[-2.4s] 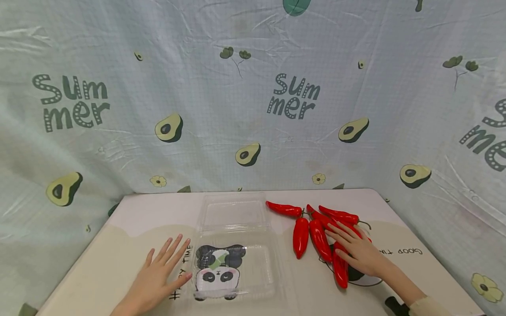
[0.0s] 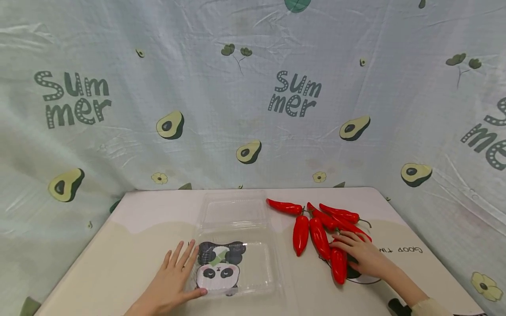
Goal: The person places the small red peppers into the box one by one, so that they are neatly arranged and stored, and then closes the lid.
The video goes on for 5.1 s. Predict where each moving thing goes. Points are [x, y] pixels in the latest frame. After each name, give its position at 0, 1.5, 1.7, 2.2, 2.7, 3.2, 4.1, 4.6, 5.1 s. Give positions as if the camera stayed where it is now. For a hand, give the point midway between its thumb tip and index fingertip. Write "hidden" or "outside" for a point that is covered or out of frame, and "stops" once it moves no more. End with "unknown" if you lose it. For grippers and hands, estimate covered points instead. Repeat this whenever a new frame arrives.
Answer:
red pepper: [338, 262] [333, 251] [330, 248] [326, 243] [316, 240] [300, 239] [276, 239] [266, 241] [257, 240]
right hand: [335, 255] [336, 250] [333, 247] [328, 243] [319, 241] [305, 240] [282, 241] [273, 243] [265, 242]

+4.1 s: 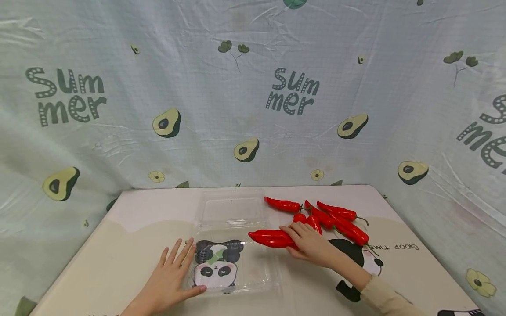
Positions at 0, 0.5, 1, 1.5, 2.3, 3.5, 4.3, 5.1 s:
red pepper: [274, 238] [263, 239] [254, 239] [247, 241] [235, 239] [224, 244] stops
right hand: [279, 240] [270, 241] [263, 240] [255, 242] [242, 239] [229, 245] [234, 247] [229, 247]

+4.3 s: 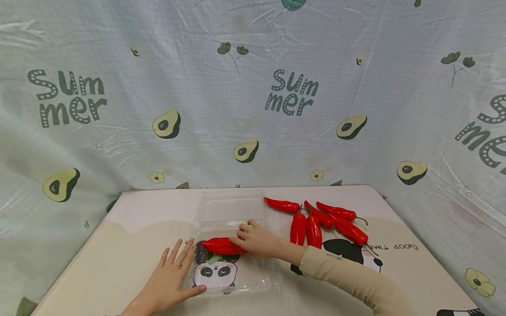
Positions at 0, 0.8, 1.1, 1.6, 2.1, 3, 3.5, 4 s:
right hand: [234, 247] [229, 248] [230, 247] [246, 243] [270, 237] [311, 232] [312, 227] [309, 228]

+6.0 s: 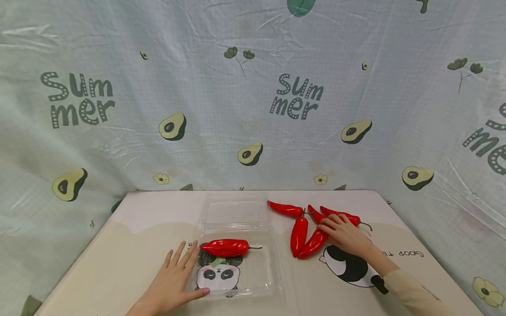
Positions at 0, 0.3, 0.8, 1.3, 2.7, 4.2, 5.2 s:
red pepper: [315, 242] [314, 243] [311, 243] [307, 243] [300, 242] [282, 247] [258, 253]
right hand: [319, 235] [318, 236] [317, 237] [314, 239] [305, 239] [288, 248] [264, 253]

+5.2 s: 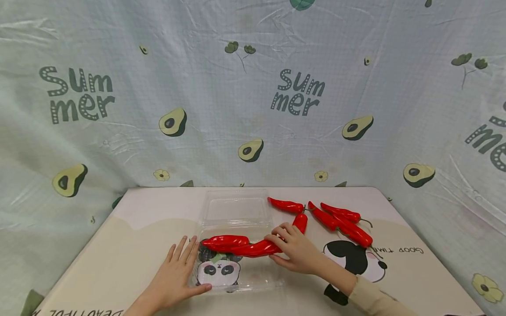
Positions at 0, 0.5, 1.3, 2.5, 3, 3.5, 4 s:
red pepper: [258, 249] [245, 252] [234, 252] [229, 254] [227, 257] stops
right hand: [264, 249] [253, 251] [241, 252] [236, 254] [236, 258] [234, 262] [232, 263]

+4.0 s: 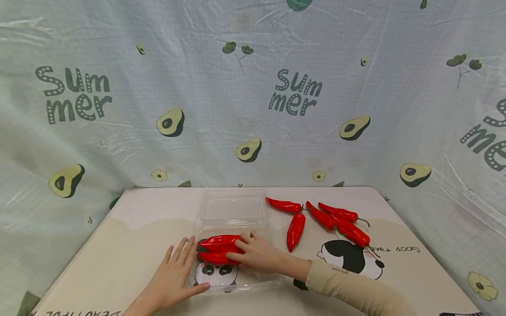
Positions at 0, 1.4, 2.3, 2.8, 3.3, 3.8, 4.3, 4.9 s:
right hand: [230, 263] [257, 251] [288, 237] [294, 229] stops

